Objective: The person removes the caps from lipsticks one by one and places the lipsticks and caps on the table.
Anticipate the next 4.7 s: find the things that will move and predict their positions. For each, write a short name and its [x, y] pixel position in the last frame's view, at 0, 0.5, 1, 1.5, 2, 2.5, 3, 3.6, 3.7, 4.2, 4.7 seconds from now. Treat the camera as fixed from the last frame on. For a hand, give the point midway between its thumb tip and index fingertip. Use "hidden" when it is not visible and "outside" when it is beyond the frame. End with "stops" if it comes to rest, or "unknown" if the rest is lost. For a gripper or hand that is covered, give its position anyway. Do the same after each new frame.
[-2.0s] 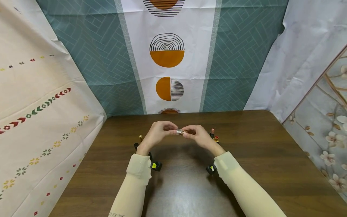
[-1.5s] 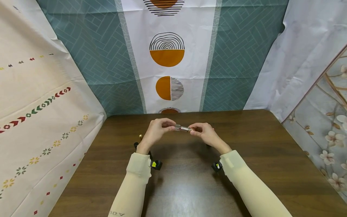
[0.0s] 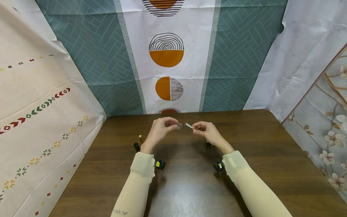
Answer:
rose-gold lipstick: [190, 126] [193, 125] [196, 125] [196, 128] [195, 130] [195, 132] stops
clear lipstick cap: [179, 126] [185, 128] [186, 129] [189, 131] [190, 134] stops
left hand: [176, 125] [183, 127] [186, 125] [189, 128] [190, 132] [191, 133] [192, 134] [192, 131] [191, 130] [189, 129] [184, 130]

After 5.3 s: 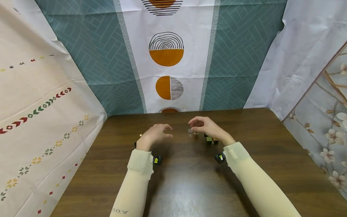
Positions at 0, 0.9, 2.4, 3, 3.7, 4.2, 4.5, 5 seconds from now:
black lipstick with red tip: [149, 155] [149, 155] [158, 150] [160, 144] [165, 137] [171, 134] [175, 130] [182, 127]
black cap with pink top: [148, 150] [148, 150] [155, 145] [156, 140] [161, 134] [165, 133] [170, 130] [175, 127]
left hand: [171, 134] [154, 144] [154, 142] [156, 137] [160, 133] [163, 134] [167, 130] [173, 127]
right hand: [188, 127] [181, 135] [168, 143] [163, 144] [163, 139] [168, 135] [173, 131] [180, 128]

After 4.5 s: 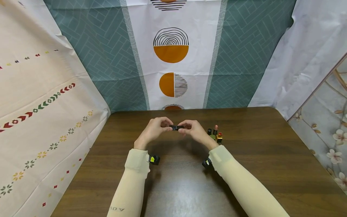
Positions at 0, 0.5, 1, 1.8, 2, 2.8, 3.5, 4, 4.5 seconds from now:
black lipstick with red tip: [179, 128] [185, 125] [189, 123] [193, 122] [193, 122] [195, 119] [196, 119] [198, 117] [204, 115]
black cap with pink top: [173, 128] [179, 125] [183, 124] [187, 122] [187, 122] [189, 119] [190, 120] [185, 116] [185, 121]
left hand: [171, 128] [177, 125] [181, 124] [185, 123] [185, 123] [186, 120] [187, 119] [182, 117] [183, 120]
right hand: [177, 129] [183, 125] [186, 123] [191, 122] [191, 122] [193, 119] [194, 119] [200, 117] [204, 115]

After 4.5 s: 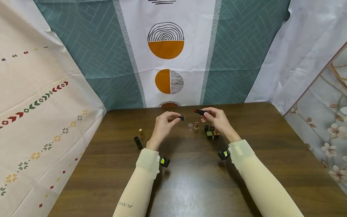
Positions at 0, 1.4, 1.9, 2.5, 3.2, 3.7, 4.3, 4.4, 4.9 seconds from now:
black lipstick with red tip: [200, 112] [200, 123] [199, 129] [198, 134] stops
black cap with pink top: [181, 118] [190, 130] [192, 133] [191, 137] stops
left hand: [179, 118] [189, 127] [191, 130] [192, 135] [192, 135] [192, 132] [188, 128] [187, 127] [180, 124]
right hand: [201, 112] [197, 125] [196, 131] [195, 134] [195, 134] [195, 128] [192, 123] [191, 123] [184, 124]

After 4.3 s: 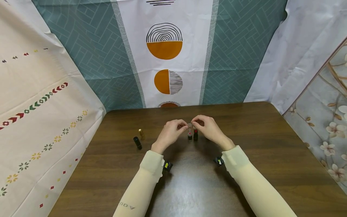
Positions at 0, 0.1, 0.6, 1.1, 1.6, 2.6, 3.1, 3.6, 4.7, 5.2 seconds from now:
slim gold lipstick: [142, 137] [142, 137] [142, 137] hidden hidden hidden [146, 135] [150, 130] [164, 128] [166, 127]
slim gold lipstick cap: [140, 131] [140, 131] [140, 131] [140, 131] hidden hidden [143, 129] [146, 126] [160, 125] [159, 125]
left hand: [187, 127] [186, 127] [178, 123] [168, 121] [156, 119] [142, 129] [143, 126] [149, 123] [158, 123] [161, 125]
right hand: [191, 123] [190, 123] [182, 124] [176, 124] [171, 127] [164, 131] [161, 130] [160, 131] [162, 128] [164, 127]

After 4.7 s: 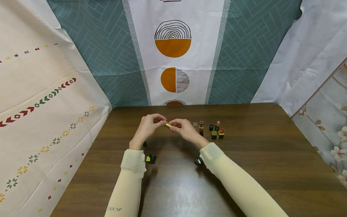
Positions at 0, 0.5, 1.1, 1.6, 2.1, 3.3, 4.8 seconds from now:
slim gold lipstick: [170, 126] [173, 125] [178, 123] [180, 122] [182, 121] [188, 115] [194, 116]
slim gold lipstick cap: [166, 124] [166, 123] [171, 122] [172, 121] [173, 121] [174, 116] [182, 120]
left hand: [165, 121] [167, 124] [171, 123] [172, 122] [174, 122] [174, 116] [183, 119]
right hand: [168, 126] [170, 126] [175, 124] [176, 122] [178, 121] [188, 116] [194, 118]

